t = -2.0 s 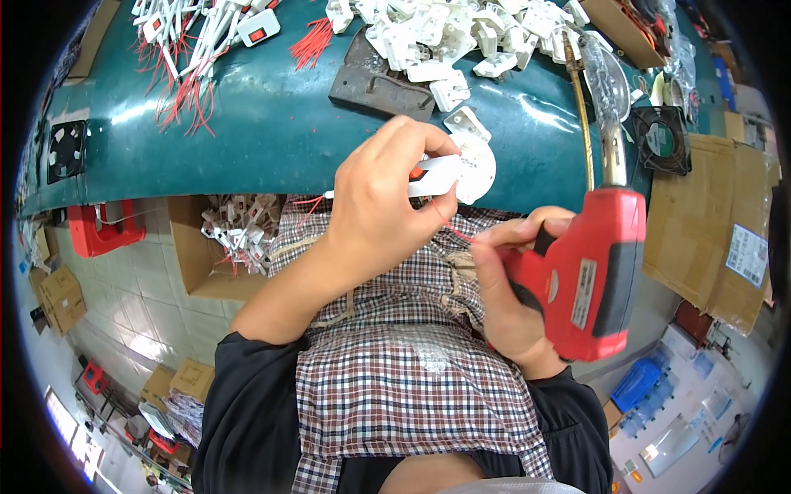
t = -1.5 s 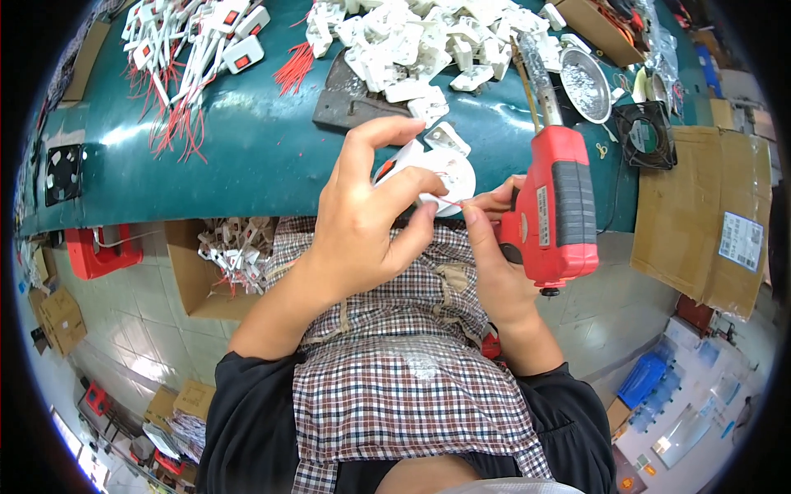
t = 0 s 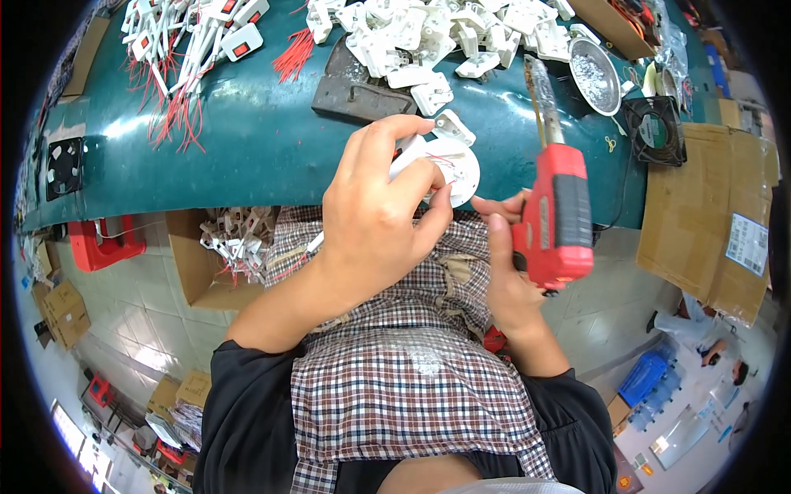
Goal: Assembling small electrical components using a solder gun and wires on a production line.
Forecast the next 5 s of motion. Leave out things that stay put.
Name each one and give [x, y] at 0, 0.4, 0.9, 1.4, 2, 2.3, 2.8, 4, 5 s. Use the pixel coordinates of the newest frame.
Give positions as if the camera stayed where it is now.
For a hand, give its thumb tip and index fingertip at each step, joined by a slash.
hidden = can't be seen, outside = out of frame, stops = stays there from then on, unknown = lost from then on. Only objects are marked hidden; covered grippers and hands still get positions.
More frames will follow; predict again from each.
red soldering gun: [559, 210] [613, 302] [586, 304] [586, 301] [592, 304] [588, 301] [633, 295] [635, 231] [506, 103]
white wired housing with red switch: [408, 153] [406, 150] [406, 147] [408, 145] [408, 144] [408, 143] [408, 143] [410, 164] [208, 233]
white plastic socket base: [452, 177] [452, 177] [452, 177] [452, 177] [452, 177] [452, 177] [452, 177] [448, 171] [236, 256]
left hand: [437, 189]/[431, 184] [433, 188]/[428, 185] [434, 187]/[428, 184] [435, 186]/[432, 184] [434, 187]/[434, 186] [434, 187]/[433, 186] [434, 186]/[433, 185] [444, 186]/[434, 182] [229, 260]/[221, 252]
right hand: [489, 224]/[519, 193] [560, 311]/[578, 281] [543, 313]/[551, 305] [547, 313]/[555, 302] [552, 314]/[561, 303] [549, 313]/[557, 305] [579, 303]/[587, 295] [585, 230]/[584, 234] [471, 128]/[516, 95]

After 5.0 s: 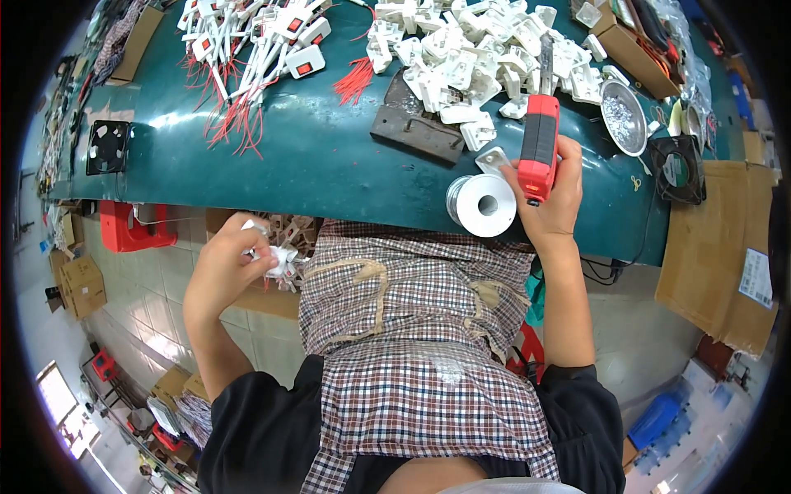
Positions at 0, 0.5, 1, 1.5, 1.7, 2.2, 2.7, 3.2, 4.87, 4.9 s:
red soldering gun: [539, 142] [586, 187] [527, 178] [536, 174] [565, 185] [617, 202] [592, 189] [582, 196] [583, 205] [582, 203]
white wired housing with red switch: [293, 22] [293, 22] [266, 25] [144, 61] [276, 49] [469, 182] [481, 212] [480, 224] [496, 246] [494, 244]
white plastic socket base: [493, 162] [500, 208] [491, 207] [481, 207] [488, 214] [493, 207] stops
left hand: [270, 263]/[264, 254] [261, 69]/[253, 64] [264, 42]/[255, 42] [140, 43]/[129, 36] [269, 75]/[278, 31] [454, 215]/[495, 202] [489, 239]/[487, 211] [462, 231]/[471, 202] [482, 265]/[491, 229] [483, 264]/[492, 228]
right hand: [507, 163]/[548, 135] [516, 205]/[574, 180] [489, 204]/[547, 174] [500, 203]/[550, 171] [503, 207]/[559, 180] [511, 217]/[559, 179] [495, 214]/[549, 177] [489, 220]/[524, 190] [506, 254]/[535, 197] [506, 255]/[536, 196]

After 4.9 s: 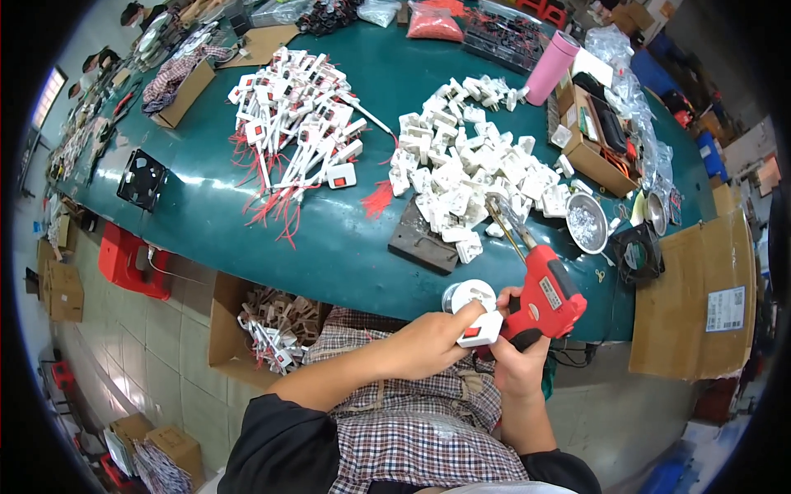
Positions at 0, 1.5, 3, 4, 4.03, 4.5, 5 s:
red soldering gun: [546, 290] [544, 287] [568, 302] [560, 307] [563, 306] [579, 364] [565, 401]
white wired housing with red switch: [480, 329] [460, 319] [468, 311] [440, 320] [435, 319] [435, 306] [446, 309]
left hand: [470, 346]/[478, 317] [475, 355]/[485, 312] [482, 339]/[484, 309] [465, 321]/[455, 304] [463, 320]/[452, 304] [456, 305]/[445, 293] [457, 301]/[450, 294]
right hand: [489, 335]/[511, 290] [470, 335]/[500, 283] [484, 324]/[522, 289] [488, 324]/[517, 295] [489, 324]/[519, 295] [539, 395]/[544, 357] [516, 414]/[523, 400]

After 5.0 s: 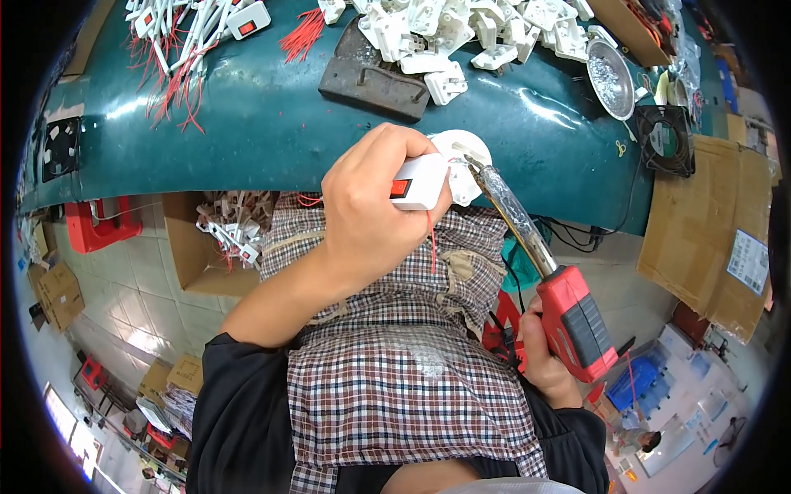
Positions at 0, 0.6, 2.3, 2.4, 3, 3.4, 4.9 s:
red soldering gun: [573, 317] [571, 313] [593, 325] [595, 320] [543, 253] [595, 212] [623, 318]
white wired housing with red switch: [419, 183] [423, 185] [422, 186] [421, 186] [423, 163] [422, 148] [416, 152]
left hand: [436, 169]/[423, 161] [441, 170]/[425, 161] [443, 174]/[427, 166] [443, 174]/[428, 165] [444, 159]/[429, 144] [435, 173]/[458, 118] [448, 182]/[433, 185]
right hand: [514, 323]/[523, 307] [513, 317]/[523, 304] [529, 322]/[535, 310] [535, 319]/[542, 308] [415, 261]/[455, 219] [487, 207]/[531, 174] [564, 326]/[581, 288]

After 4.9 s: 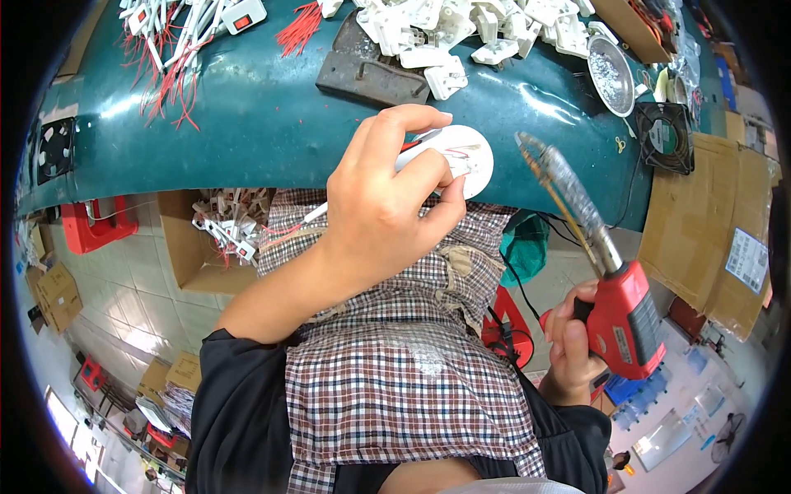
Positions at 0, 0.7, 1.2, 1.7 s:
red soldering gun: [624, 315] [591, 313] stops
right hand: [566, 323]/[582, 285] [537, 328]/[545, 309] [546, 326]/[555, 313] [545, 324]/[555, 314]

